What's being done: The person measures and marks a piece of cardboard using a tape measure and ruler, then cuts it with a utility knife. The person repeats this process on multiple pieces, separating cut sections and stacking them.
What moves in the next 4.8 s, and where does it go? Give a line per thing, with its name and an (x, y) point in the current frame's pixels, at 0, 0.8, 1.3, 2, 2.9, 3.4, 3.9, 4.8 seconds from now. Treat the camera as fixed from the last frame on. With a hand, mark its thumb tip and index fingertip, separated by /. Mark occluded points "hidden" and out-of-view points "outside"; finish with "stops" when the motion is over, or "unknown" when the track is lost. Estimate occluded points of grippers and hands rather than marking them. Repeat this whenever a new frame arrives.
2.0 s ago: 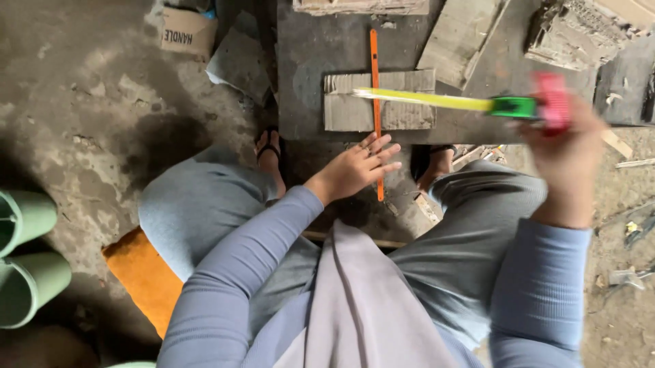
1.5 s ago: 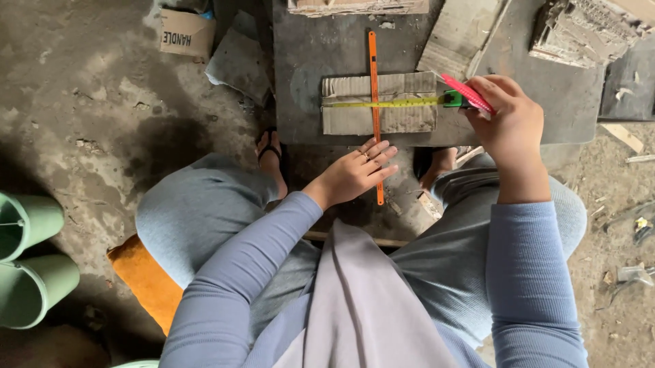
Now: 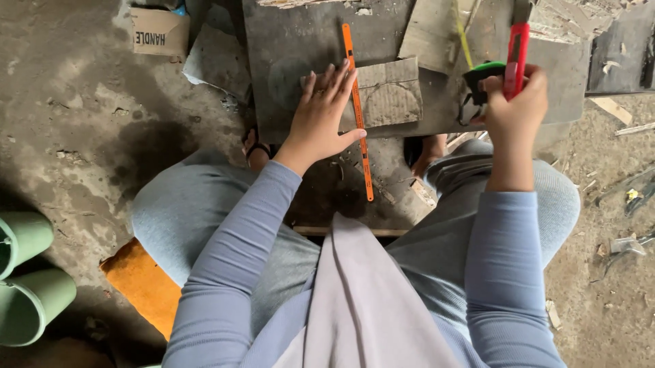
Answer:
red utility knife: (517, 56) (369, 95) (366, 93) (365, 108) (380, 160) (366, 92) (364, 108) (389, 133)
green and black tape measure: (485, 80) (499, 75) stops
left hand: (367, 131)/(354, 69) (368, 135)/(355, 71) (366, 131)/(354, 72) (361, 124)/(354, 73) (363, 126)/(357, 75) (360, 127)/(354, 72) (356, 121)/(353, 75) (358, 130)/(354, 79)
right hand: (493, 82)/(515, 73) (376, 136)/(374, 89) (370, 136)/(373, 94) (370, 153)/(371, 113) (389, 193)/(389, 157) (366, 128)/(370, 86) (368, 153)/(369, 109) (393, 159)/(386, 109)

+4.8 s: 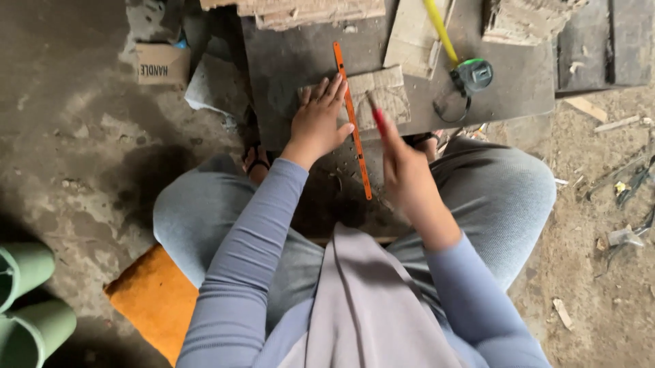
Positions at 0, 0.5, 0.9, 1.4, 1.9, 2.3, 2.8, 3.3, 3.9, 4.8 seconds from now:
orange hacksaw blade ruler: (353, 121) (351, 118) (352, 121) (353, 123) (350, 117) (343, 112) (244, 115) (311, 123) (402, 92) (387, 112)
red utility knife: (380, 121) (354, 92) (361, 136) (404, 146) (374, 78) (407, 46) (308, 81) (456, 6) outside outside
cardboard piece with ring stain: (356, 102) (357, 99) (355, 102) (356, 105) (351, 101) (317, 106) (317, 106) (417, 49) outside outside
small square cardboard piece with ring stain: hidden hidden hidden hidden hidden (384, 79) (315, 106) (418, 41) outside outside
cardboard piece with printed back: (418, 34) (418, 34) (418, 34) (418, 34) (418, 34) (418, 34) (418, 34) (418, 34) (418, 34) outside
left hand: (352, 129)/(344, 84) (352, 128)/(343, 83) (351, 127)/(344, 83) (352, 127)/(344, 86) (356, 146)/(368, 128) (347, 136)/(353, 131) (238, 120)/(264, 119) (319, 121)/(326, 127) (409, 102)/(419, 96) (388, 110)/(399, 111)
right hand: (385, 144)/(375, 99) (356, 126)/(358, 93) (367, 174)/(365, 137) (406, 164)/(409, 127) (385, 108)/(379, 58) (406, 74)/(409, 60) (320, 114)/(308, 65) (453, 55)/(443, 27) outside (417, 32)/(440, 22)

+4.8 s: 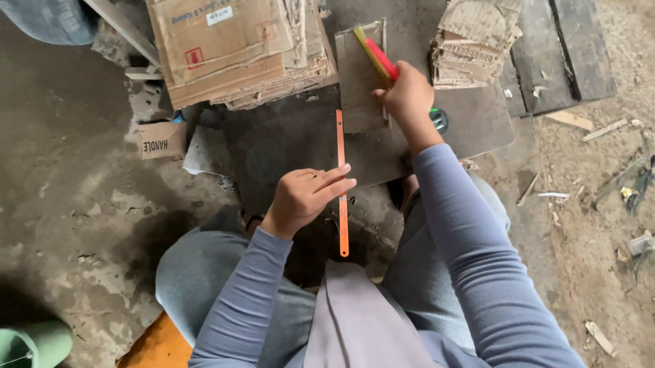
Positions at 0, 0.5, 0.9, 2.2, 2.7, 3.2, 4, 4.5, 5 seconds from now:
orange hacksaw blade ruler: (342, 183) (278, 202) (243, 201) (263, 194) (254, 194) (252, 195) (256, 182) (314, 200) (312, 190)
red utility knife: (383, 60) (384, 67) (324, 115) (316, 156) (322, 170) (321, 178) (321, 146) (416, 121) (398, 137)
green and black tape measure: (438, 121) (438, 121) (438, 121) (438, 121) (438, 121) (438, 121) (438, 121) (421, 135) (395, 148)
cardboard piece with printed back: (362, 77) (345, 117) (313, 143) (301, 157) (300, 152) (310, 168) (322, 162) (313, 164) (313, 164)
left hand: (343, 181)/(352, 182) (286, 200)/(292, 202) (246, 188)/(254, 199) (254, 191)/(275, 187) (239, 189)/(266, 180) (233, 193)/(261, 185) (254, 185)/(274, 189) (318, 211)/(324, 212) (314, 209)/(319, 207)
right hand: (374, 94)/(393, 83) (367, 109)/(400, 90) (329, 125)/(347, 119) (335, 142)/(334, 148) (330, 164)/(329, 156) (337, 195)/(315, 157) (337, 149)/(333, 139) (411, 150)/(427, 124) (389, 162)/(401, 136)

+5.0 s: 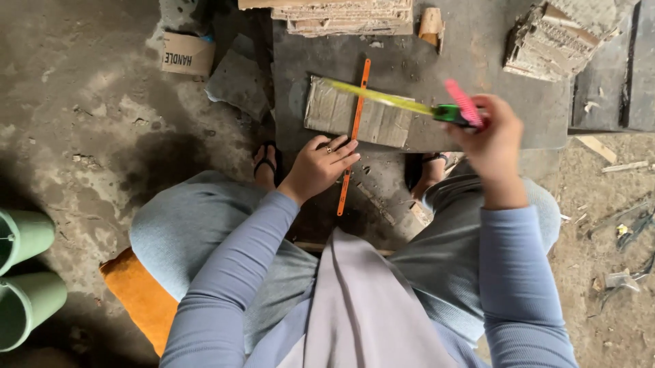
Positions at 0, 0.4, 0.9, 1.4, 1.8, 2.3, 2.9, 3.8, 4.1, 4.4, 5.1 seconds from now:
orange hacksaw blade ruler: (354, 137) (353, 136) (355, 135) (356, 132) (359, 133) (354, 133) (355, 130) (355, 115) stops
red utility knife: (463, 103) (425, 112) (430, 113) (430, 111) (432, 101) (503, 72) (399, 78) (385, 75) (386, 77) (387, 72) (363, 92)
green and black tape measure: (453, 114) (429, 122) (432, 122) (430, 121) (432, 113) (475, 94) (481, 86) stops
cardboard piece with printed back: (359, 112) (359, 112) (359, 112) (359, 112) (361, 113) (360, 112) (359, 109) (352, 98) (351, 100) (352, 100) (356, 98)
left hand: (350, 157)/(356, 156) (346, 157)/(356, 155) (349, 157)/(357, 156) (347, 148)/(360, 143) (353, 153)/(363, 133) (345, 149)/(356, 134) (347, 147)/(357, 131) (364, 124)/(360, 78) (365, 127)/(353, 75) (362, 126)/(352, 75) (359, 127)/(349, 74)
right hand: (443, 127)/(467, 102) (422, 134)/(436, 113) (426, 135)/(439, 113) (429, 134)/(441, 112) (433, 124)/(442, 102) (485, 86)/(509, 76) (409, 93)/(413, 91) (388, 89)/(388, 68) (389, 92)/(389, 70) (392, 89)/(391, 67) (371, 132)/(370, 90)

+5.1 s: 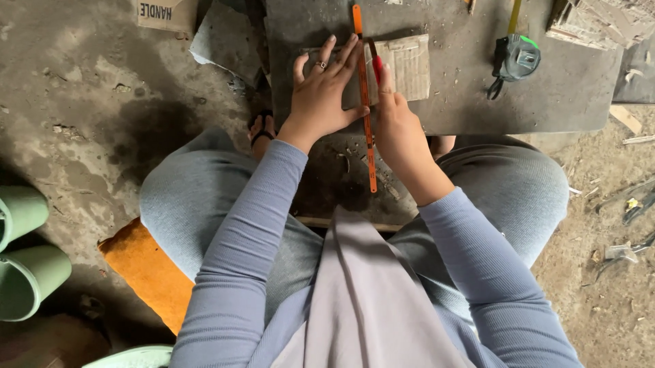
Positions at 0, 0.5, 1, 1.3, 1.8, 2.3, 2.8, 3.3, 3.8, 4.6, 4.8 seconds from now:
red utility knife: (378, 67) (371, 67) (365, 68) (368, 65) (369, 74) (373, 105) (400, 125) (372, 63) (368, 68) (377, 134) (403, 107)
left hand: (370, 108)/(361, 44) (367, 110)/(364, 48) (369, 101)/(364, 46) (369, 99)/(368, 54) (370, 96)/(367, 45) (369, 109)/(364, 45) (369, 116)/(363, 52) (368, 115)/(359, 60) (360, 115)/(359, 52) stops
right hand: (385, 116)/(387, 66) (374, 118)/(379, 73) (369, 122)/(370, 76) (374, 120)/(370, 69) (371, 122)/(372, 76) (377, 153)/(376, 107) (408, 164)/(407, 118) (372, 111)/(379, 62) (372, 119)/(373, 69) (385, 181)/(383, 135) (399, 140)/(392, 96)

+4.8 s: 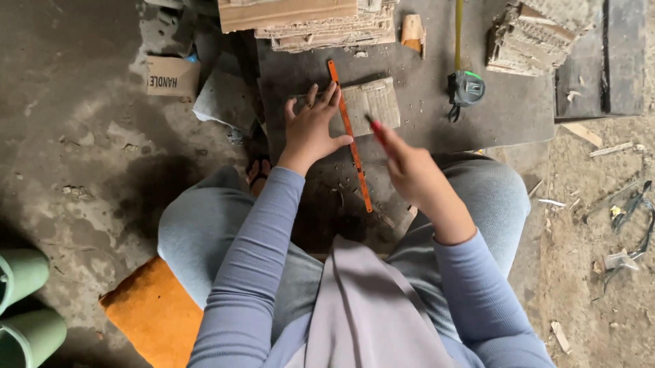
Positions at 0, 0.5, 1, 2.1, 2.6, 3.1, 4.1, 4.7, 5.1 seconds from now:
orange hacksaw blade ruler: (350, 135) (347, 131) (346, 135) (324, 125) (303, 93) (236, 121) (274, 56) (261, 63) (217, 89)
red utility knife: (379, 131) (345, 98) (350, 124) (389, 74) (362, 86) (307, 103) outside outside outside
cardboard piece with printed back: (347, 110) (345, 108) (346, 111) (314, 117) (314, 117) (302, 135) outside outside outside
small square cardboard piece: hidden hidden hidden (377, 101) (352, 116) (303, 129) outside outside outside
left hand: (353, 141)/(338, 93) (345, 139)/(337, 91) (345, 134)/(337, 92) (327, 117)/(316, 70) (303, 98)/(295, 69) (245, 109)/(238, 87) (271, 67)/(254, 53) (253, 52)/(234, 38) (205, 76)/(187, 57)
right hand: (380, 159)/(368, 123) (347, 132)/(351, 96) (357, 160)/(355, 124) (388, 86)/(392, 80) (365, 98)/(360, 88) (312, 115)/(313, 101) outside (322, 7)/outside outside

